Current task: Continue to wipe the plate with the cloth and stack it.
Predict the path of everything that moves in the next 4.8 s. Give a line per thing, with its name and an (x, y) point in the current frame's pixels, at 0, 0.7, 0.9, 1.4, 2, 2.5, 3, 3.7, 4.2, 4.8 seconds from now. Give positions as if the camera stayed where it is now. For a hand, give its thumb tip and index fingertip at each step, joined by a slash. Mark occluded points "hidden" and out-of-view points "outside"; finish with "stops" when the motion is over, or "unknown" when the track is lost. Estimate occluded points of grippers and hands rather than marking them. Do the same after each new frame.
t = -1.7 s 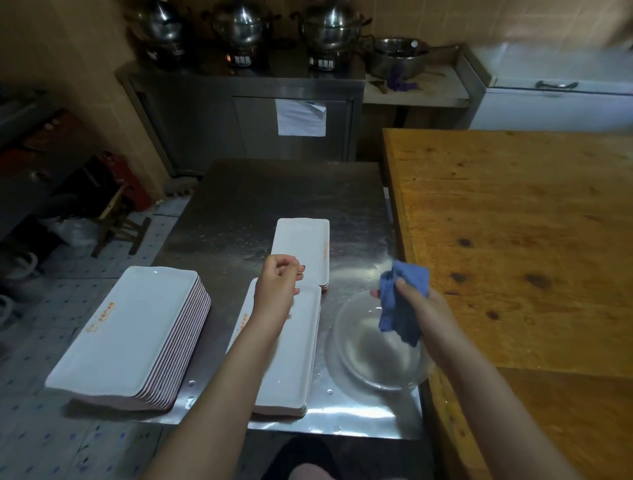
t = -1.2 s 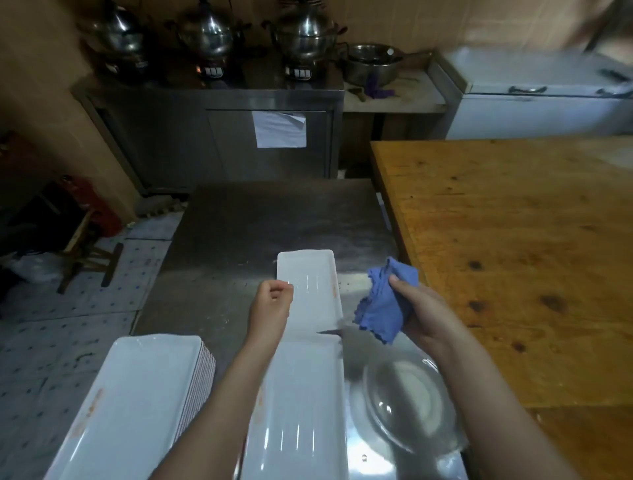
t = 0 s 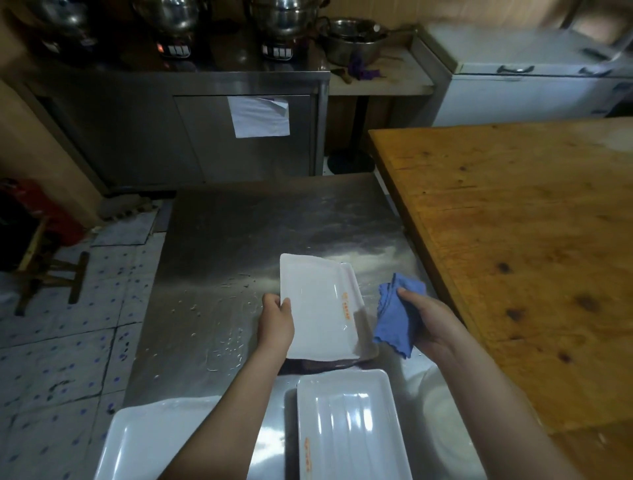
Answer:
blue cloth: (399, 315) (514, 338) (547, 349) (576, 370) (536, 395) (396, 410) (307, 396) (301, 419) (291, 338) (280, 349)
white rectangular plate: (324, 308) (403, 313) (455, 329) (512, 352) (434, 370) (368, 380) (331, 389) (317, 412) (348, 433) (344, 426)
left hand: (283, 298)/(282, 305) (364, 304)/(369, 321) (417, 325)/(431, 333) (478, 357)/(481, 346) (399, 366)/(400, 359) (328, 374)/(348, 369) (270, 377)/(299, 370) (226, 391)/(274, 411) (266, 404)/(305, 425) (261, 402)/(298, 414)
right hand: (391, 291)/(385, 296) (509, 307)/(500, 309) (543, 319)/(525, 317) (568, 338)/(559, 339) (534, 347)/(513, 346) (405, 361)/(396, 307) (289, 369)/(282, 306) (290, 401)/(293, 332) (278, 320)/(272, 269) (270, 366)/(262, 309)

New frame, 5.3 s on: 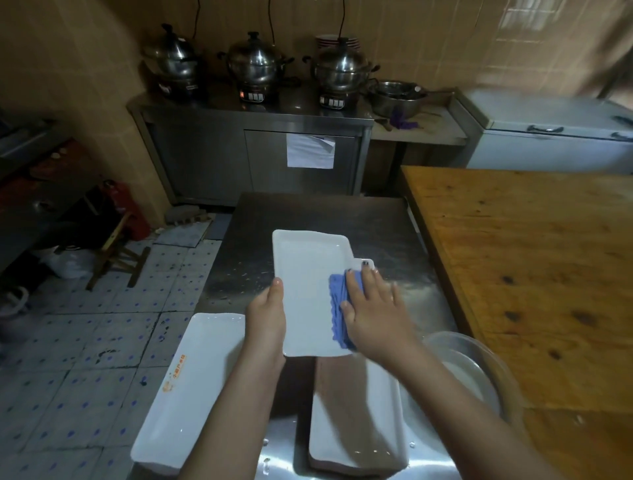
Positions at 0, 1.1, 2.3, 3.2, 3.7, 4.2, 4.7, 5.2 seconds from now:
blue cloth: (342, 308) (353, 307) (327, 306) (372, 366) (395, 381) (383, 375) (377, 320) (377, 307)
white rectangular plate: (316, 294) (350, 315) (348, 315) (351, 345) (348, 379) (355, 406) stops
white rectangular plate: (365, 264) (365, 264) (365, 264) (365, 264) (365, 264) (365, 264) (365, 264) (346, 279)
left hand: (279, 276)/(297, 289) (303, 287)/(324, 303) (296, 291)/(316, 304) (308, 327)/(330, 340) (314, 362)/(313, 386) (322, 369)/(308, 383) (327, 294)/(318, 309) (321, 286)/(319, 291)
right hand: (344, 294)/(350, 262) (350, 287)/(362, 255) (313, 326)/(315, 287) (361, 342)/(366, 340) (392, 355)/(380, 345) (379, 353)/(374, 347) (372, 300)/(374, 306) (373, 289)/(376, 293)

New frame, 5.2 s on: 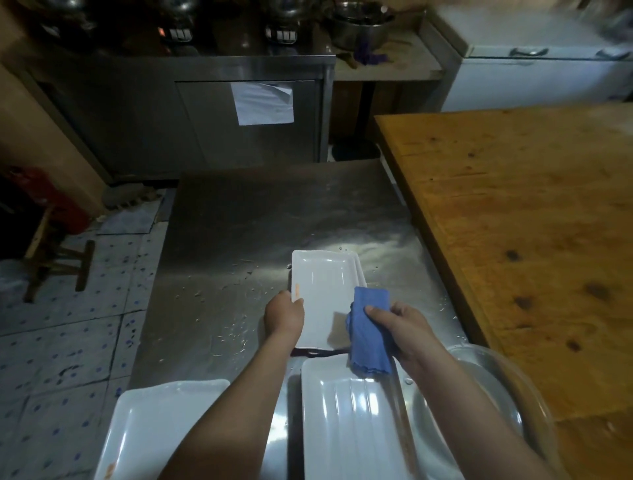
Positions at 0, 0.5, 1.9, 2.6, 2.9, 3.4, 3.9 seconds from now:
blue cloth: (370, 330) (381, 301) (378, 365) (420, 403) (414, 344) (395, 333) outside
white rectangular plate: (326, 299) (323, 285) outside outside outside outside outside
left hand: (296, 298)/(294, 302) (293, 272)/(294, 281) (364, 369)/(408, 377) (343, 389)/(381, 401) (365, 403)/(400, 413) (352, 421)/(393, 434) (350, 405)/(398, 420)
right hand: (363, 306)/(367, 310) (372, 271)/(369, 274) (391, 399)/(371, 325) (428, 417)/(419, 346) (416, 345)/(416, 283) (394, 340)/(406, 286) outside/(375, 396)

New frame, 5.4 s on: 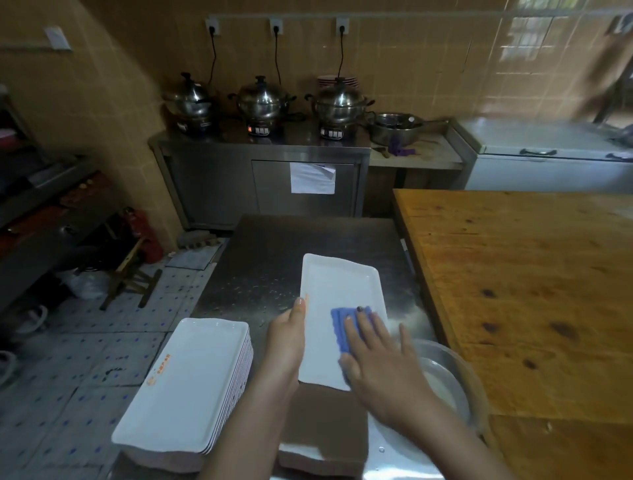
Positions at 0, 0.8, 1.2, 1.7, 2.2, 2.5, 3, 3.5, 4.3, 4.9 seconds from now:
blue cloth: (348, 328) (349, 326) (337, 339) (353, 368) (356, 373) (349, 375) (343, 329) (351, 307) (366, 278) (348, 322)
white rectangular plate: (342, 322) (344, 334) (346, 336) (330, 377) (326, 389) (324, 393) (338, 425) stops
white rectangular plate: (332, 296) (332, 296) (332, 296) (332, 296) (332, 296) (332, 296) (332, 296) (329, 289) (321, 256) (356, 287)
left hand: (300, 296)/(320, 310) (303, 309)/(326, 325) (304, 317)/(327, 330) (298, 356)/(310, 370) (293, 374)/(293, 392) (297, 376)/(291, 382) (304, 311)/(300, 321) (314, 304)/(308, 309) (307, 263)/(310, 272) (321, 288)/(341, 293)
right hand: (344, 345)/(347, 306) (344, 343)/(350, 308) (342, 331)/(338, 318) (352, 348)/(354, 327) (355, 353)/(362, 330) (347, 360)/(352, 351) (344, 314)/(346, 315) (354, 289)/(355, 293) (367, 261)/(364, 261) (352, 302)/(349, 278)

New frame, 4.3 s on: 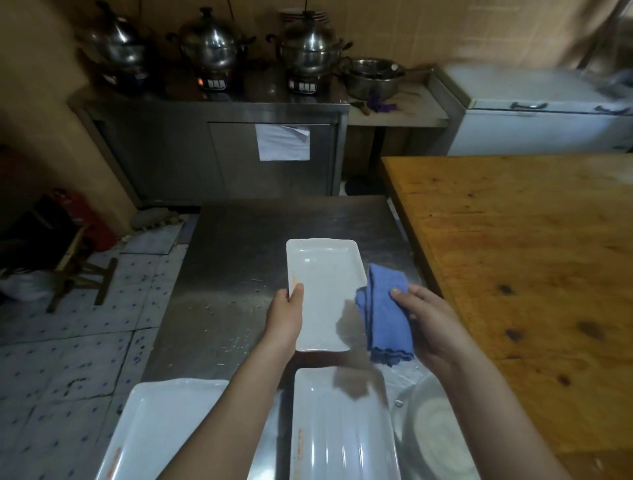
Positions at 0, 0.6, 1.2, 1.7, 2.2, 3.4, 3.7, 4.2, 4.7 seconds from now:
blue cloth: (386, 314) (375, 397) (378, 360) (314, 332) (328, 350) (271, 449) (351, 412) (312, 386) (336, 379)
white rectangular plate: (325, 294) (380, 359) (385, 405) (350, 417) (316, 413) (324, 398) (321, 411) (335, 432) (326, 448)
left hand: (298, 283)/(303, 293) (332, 347)/(360, 351) (318, 378)/(355, 401) (277, 376)/(315, 413) (253, 377)/(287, 399) (243, 370)/(276, 393) (256, 372)/(291, 389) (264, 385)/(294, 400) (259, 400)/(291, 430)
right hand: (386, 290)/(382, 290) (380, 370)/(370, 326) (379, 345)/(377, 298) (315, 326)/(308, 284) (327, 355)/(337, 308) (270, 444)/(271, 372) (353, 403)/(356, 344) (310, 395)/(313, 338) (339, 395)/(342, 344)

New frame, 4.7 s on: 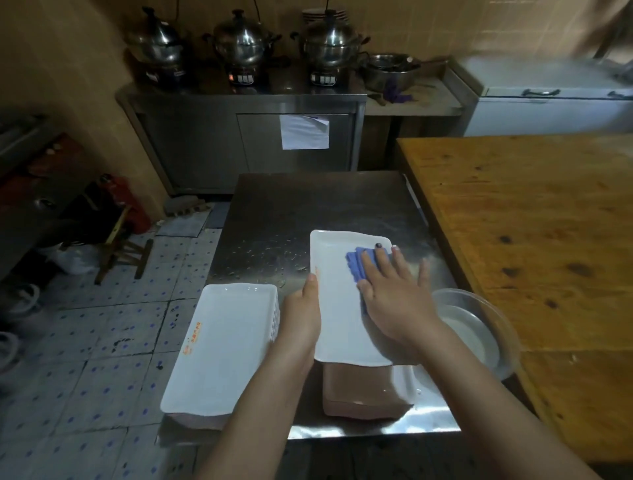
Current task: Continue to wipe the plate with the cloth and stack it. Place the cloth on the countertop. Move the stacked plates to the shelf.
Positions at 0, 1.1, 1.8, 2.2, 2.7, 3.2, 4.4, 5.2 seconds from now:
blue cloth: (360, 267) (402, 342) (430, 365) (428, 341) (409, 334) (406, 313) (434, 274) (463, 255)
white rectangular plate: (354, 298) (368, 336) (371, 341) (366, 346) stops
left hand: (307, 270)/(329, 290) (327, 317)/(355, 332) (335, 315)/(361, 325) (332, 324)/(346, 337) (332, 328)/(326, 319) (328, 297)/(323, 292) (385, 244)/(381, 234) (321, 233)/(321, 221)
right hand: (362, 275)/(364, 245) (395, 347)/(392, 309) (412, 344)/(435, 338) (423, 309)/(405, 319) (402, 311)/(388, 315) (402, 299)/(393, 298) (430, 278)/(442, 267) (385, 227)/(392, 207)

